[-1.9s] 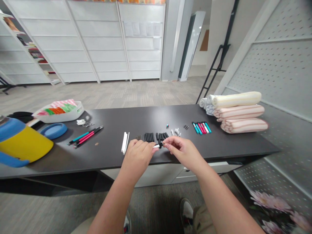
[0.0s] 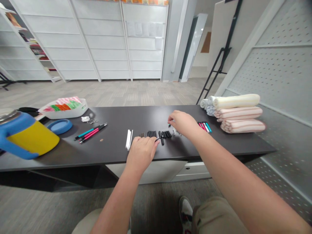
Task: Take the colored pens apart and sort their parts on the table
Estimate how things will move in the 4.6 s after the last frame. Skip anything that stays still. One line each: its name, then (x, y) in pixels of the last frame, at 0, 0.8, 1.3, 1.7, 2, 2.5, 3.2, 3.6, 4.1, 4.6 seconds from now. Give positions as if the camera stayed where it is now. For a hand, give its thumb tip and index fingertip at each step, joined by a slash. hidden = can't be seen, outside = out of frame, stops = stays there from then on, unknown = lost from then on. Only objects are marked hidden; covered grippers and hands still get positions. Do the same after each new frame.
black rubber pen grip: (158, 139) (157, 139) (149, 148) (159, 139) stops
left hand: (158, 144)/(156, 141) (158, 143)/(156, 141) (148, 136)/(149, 135) (146, 132)/(145, 132) (147, 131)/(146, 130) (151, 133)/(148, 132) (149, 131)/(147, 131) (149, 131)/(147, 131) (151, 132)/(149, 132) (152, 134)/(151, 134)
right hand: (170, 122)/(170, 124) (168, 121)/(168, 121) (162, 143)/(160, 145) (160, 143)/(160, 150) (163, 140)/(164, 151) (164, 138)/(164, 149) (160, 143)/(162, 146) (163, 140)/(162, 147) stops

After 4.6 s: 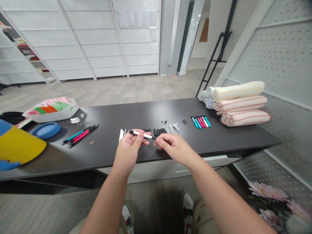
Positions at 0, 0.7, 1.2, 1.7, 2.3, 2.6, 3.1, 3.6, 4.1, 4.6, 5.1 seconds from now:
white pen barrel with black end: (141, 135) (139, 132) (138, 134) (141, 136) (140, 134) (139, 134) (139, 134) (138, 134) (137, 134) (134, 133) (135, 133)
left hand: (143, 134)/(143, 133) (141, 133)/(140, 129) (141, 132)/(139, 132) (144, 136)/(143, 132) (144, 134)/(143, 133) (143, 133)/(141, 132) (144, 135)/(141, 132) (143, 133)/(140, 133) (142, 133)/(139, 134) (140, 131)/(137, 132) (140, 131)/(138, 132)
right hand: (156, 141)/(155, 147) (159, 136)/(163, 148) (158, 139)/(160, 148) (157, 138)/(161, 149) (156, 139)/(155, 146) (153, 144)/(152, 142) (156, 139)/(157, 149) (152, 144)/(156, 145) (156, 138)/(154, 145) (155, 139)/(154, 143) (153, 141)/(154, 139)

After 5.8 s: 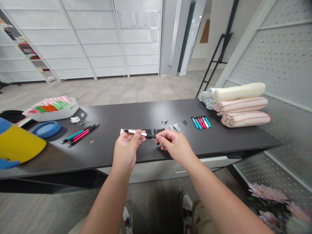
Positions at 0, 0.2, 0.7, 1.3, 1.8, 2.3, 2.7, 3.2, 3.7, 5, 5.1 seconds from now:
white pen barrel with black end: (136, 132) (133, 132) (131, 131) (132, 131) (132, 131) (132, 131) (133, 131) (133, 131) (144, 136) (121, 129) (123, 129)
small metal spring: hidden (156, 136) (181, 129) (192, 134) (189, 131) (188, 125) (186, 123) (186, 122) (186, 122) hidden hidden
black rubber pen grip: (151, 136) (149, 134) (148, 133) (148, 133) (148, 134) (148, 134) (149, 134) (149, 134) (160, 143) (166, 142) (166, 139)
left hand: (142, 130)/(138, 131) (139, 129)/(136, 130) (137, 129)/(134, 130) (138, 128)/(135, 131) (138, 129)/(135, 131) (138, 129)/(136, 131) (139, 129)/(136, 131) (139, 129)/(136, 130) (148, 136)/(146, 135) (125, 125)/(124, 128) (126, 125)/(125, 128)
right hand: (157, 137)/(156, 139) (155, 138)/(160, 139) (182, 131)/(186, 135) (194, 143)/(196, 141) (182, 144)/(187, 134) (180, 135)/(187, 128) (180, 133)/(186, 126) (180, 131)/(180, 131) (151, 143)/(150, 143) (159, 140)/(157, 145) (160, 137)/(157, 142)

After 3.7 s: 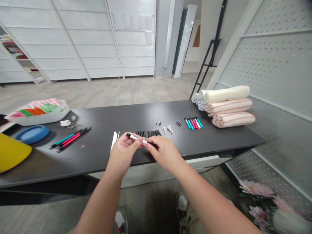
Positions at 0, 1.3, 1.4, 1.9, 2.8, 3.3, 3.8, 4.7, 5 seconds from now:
white pen barrel with black end: (137, 138) (114, 132) (115, 132) (116, 133) (117, 132) (118, 132) (132, 137) (139, 139) (139, 140)
black rubber pen grip: (153, 145) (159, 144) (159, 141) (158, 135) (157, 140) (154, 142) hidden hidden hidden
black inner pen tube: hidden (128, 136) (130, 136) (131, 137) (132, 137) (134, 139) (146, 142) (151, 144) (151, 144)
left hand: (141, 138)/(139, 138) (117, 128)/(116, 131) (118, 128)/(117, 131) (120, 129)/(119, 131) (122, 129)/(121, 131) (123, 130)/(122, 131) (138, 136)/(135, 135) stops
right hand: (144, 145)/(143, 145) (152, 142)/(150, 147) (153, 140)/(150, 144) (159, 133)/(155, 133) (157, 144)/(159, 143) (154, 148)/(156, 147) (150, 144)/(146, 143) (151, 144)/(149, 149) (152, 144)/(150, 150)

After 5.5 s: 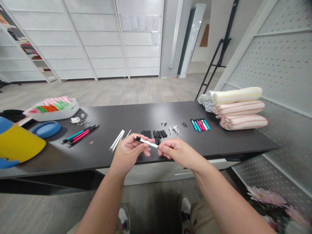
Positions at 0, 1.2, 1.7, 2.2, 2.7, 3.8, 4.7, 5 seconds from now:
white pen barrel with black end: (147, 142) (144, 138) (144, 137) (144, 137) (144, 137) (132, 136) (127, 135) (129, 139)
black inner pen tube: (159, 148) (156, 142) (158, 142) (157, 142) (157, 142) (162, 137) (161, 137) (159, 139)
left hand: (148, 143)/(145, 140) (147, 136)/(142, 135) (147, 136)/(142, 135) (147, 136)/(143, 135) (147, 136)/(143, 134) (132, 132)/(132, 131) (132, 131)/(133, 131) (142, 134)/(142, 132)
right hand: (158, 146)/(159, 157) (156, 144)/(156, 147) (156, 143)/(156, 143) (157, 142)/(155, 144) (158, 141)/(156, 146) (160, 137)/(161, 138) (160, 138)/(161, 138) (158, 140)/(159, 140)

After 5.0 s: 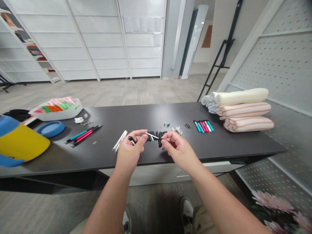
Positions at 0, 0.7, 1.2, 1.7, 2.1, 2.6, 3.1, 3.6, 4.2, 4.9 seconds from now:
white pen barrel with black end: (132, 140) (69, 139) (103, 133) (105, 141) (136, 146) (148, 150) (147, 149) (130, 140) (150, 143) (151, 145)
black inner pen tube: (163, 140) (162, 140) (160, 142) (160, 142) (159, 144) (158, 143) (158, 143) hidden hidden hidden
thin white ink refill: (152, 136) (97, 132) (111, 132) (115, 142) hidden hidden hidden hidden hidden hidden
left hand: (146, 135)/(146, 133) (86, 125)/(84, 130) (112, 128)/(112, 127) (113, 139)/(112, 142) (143, 144)/(143, 141) (152, 148)/(155, 145) (153, 147)/(155, 145) (139, 136)/(139, 136) (155, 143)/(152, 135) (156, 145)/(156, 139)

